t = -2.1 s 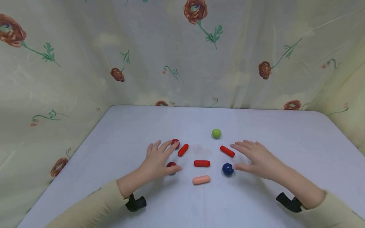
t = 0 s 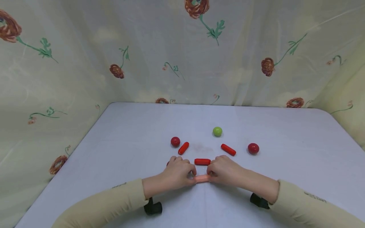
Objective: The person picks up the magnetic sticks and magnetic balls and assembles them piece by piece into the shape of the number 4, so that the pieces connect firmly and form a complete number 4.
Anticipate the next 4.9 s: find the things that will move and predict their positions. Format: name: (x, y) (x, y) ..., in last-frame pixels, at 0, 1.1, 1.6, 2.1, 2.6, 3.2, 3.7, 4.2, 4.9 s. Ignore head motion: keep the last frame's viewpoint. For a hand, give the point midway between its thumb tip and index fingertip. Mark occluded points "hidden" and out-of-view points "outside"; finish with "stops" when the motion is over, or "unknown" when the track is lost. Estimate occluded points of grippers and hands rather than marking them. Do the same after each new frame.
pink magnetic stick: (202, 179) (201, 175) (201, 174) (201, 174) (202, 174) (202, 173) (199, 171) (197, 170) (195, 169)
red magnetic ball: (168, 164) hidden hidden (169, 168) (176, 168) (181, 168) stops
left hand: (198, 175) (199, 170) (186, 163) (175, 165) (182, 166) (187, 165) stops
right hand: (210, 174) (207, 172) (206, 172) (207, 172) (207, 172) (207, 171) (205, 169) (203, 168) (201, 167)

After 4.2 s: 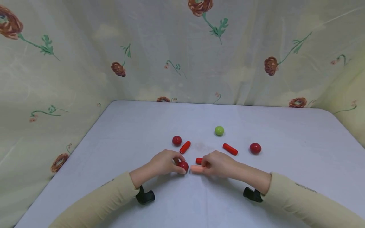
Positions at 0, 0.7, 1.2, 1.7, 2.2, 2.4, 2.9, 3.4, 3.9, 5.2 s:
blue magnetic ball: hidden hidden hidden (231, 169) (231, 169) (232, 170) (225, 169) (215, 169) (213, 169) (209, 170)
right hand: (205, 167) (203, 167) (203, 166) (220, 159) (231, 166) (232, 166) (226, 166) (216, 165) (214, 165) (210, 166)

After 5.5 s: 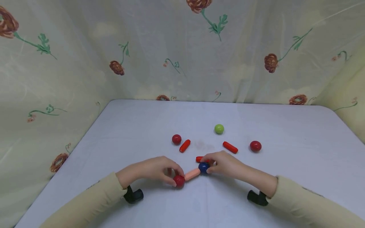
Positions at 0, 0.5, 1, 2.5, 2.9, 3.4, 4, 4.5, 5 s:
pink magnetic stick: (192, 175) (192, 175) (191, 175) (194, 156) (195, 154) stops
red magnetic ball: (179, 181) (179, 183) (179, 183) (190, 169) (193, 168) (194, 167) stops
blue magnetic ball: (204, 168) (203, 168) (201, 167) (196, 146) (197, 144) stops
red magnetic stick: (201, 159) (201, 159) (204, 160) (215, 162) (213, 164) (210, 167) stops
left hand: (184, 177) (184, 180) (183, 180) (195, 166) (198, 164) (199, 164) (199, 161) stops
right hand: (206, 163) (209, 156) (209, 158) (219, 160) (217, 162) (215, 164) stops

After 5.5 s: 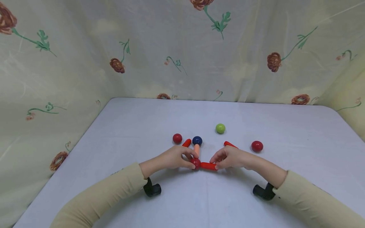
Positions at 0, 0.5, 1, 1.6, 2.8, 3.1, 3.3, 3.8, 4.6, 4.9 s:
red magnetic ball: (257, 146) (257, 146) (257, 146) (257, 146) (253, 150) (248, 153) (243, 155) (232, 161) (227, 167) (226, 167)
right hand: (215, 162) (215, 162) (239, 136) (255, 141) (250, 147) (246, 149) (241, 150) (231, 157) (225, 162) (225, 162)

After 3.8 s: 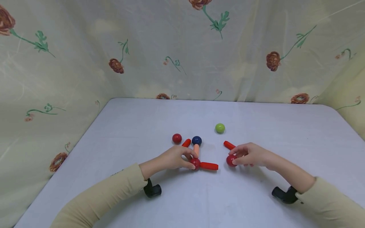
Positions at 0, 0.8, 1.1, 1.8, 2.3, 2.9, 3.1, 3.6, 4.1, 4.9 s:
red magnetic ball: (232, 160) (227, 167) stops
red magnetic stick: (230, 146) (230, 146) (230, 146) (230, 146) (230, 146) (230, 146) (230, 146) (230, 148) (228, 150) (224, 153)
right hand: (231, 156) (225, 161) (225, 162) (224, 163) (224, 163) (228, 153) (233, 144) (227, 144) (227, 145) (224, 149)

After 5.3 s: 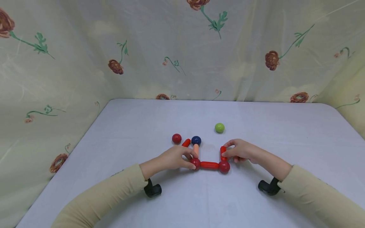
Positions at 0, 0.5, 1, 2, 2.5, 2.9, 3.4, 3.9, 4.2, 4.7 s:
left hand: (200, 160) (200, 160) (203, 158) (211, 162) (215, 161) (225, 162) stops
right hand: (224, 149) (223, 149) (224, 148) (225, 149) (224, 149) (225, 149) (225, 149) (230, 136) (227, 126) (221, 127)

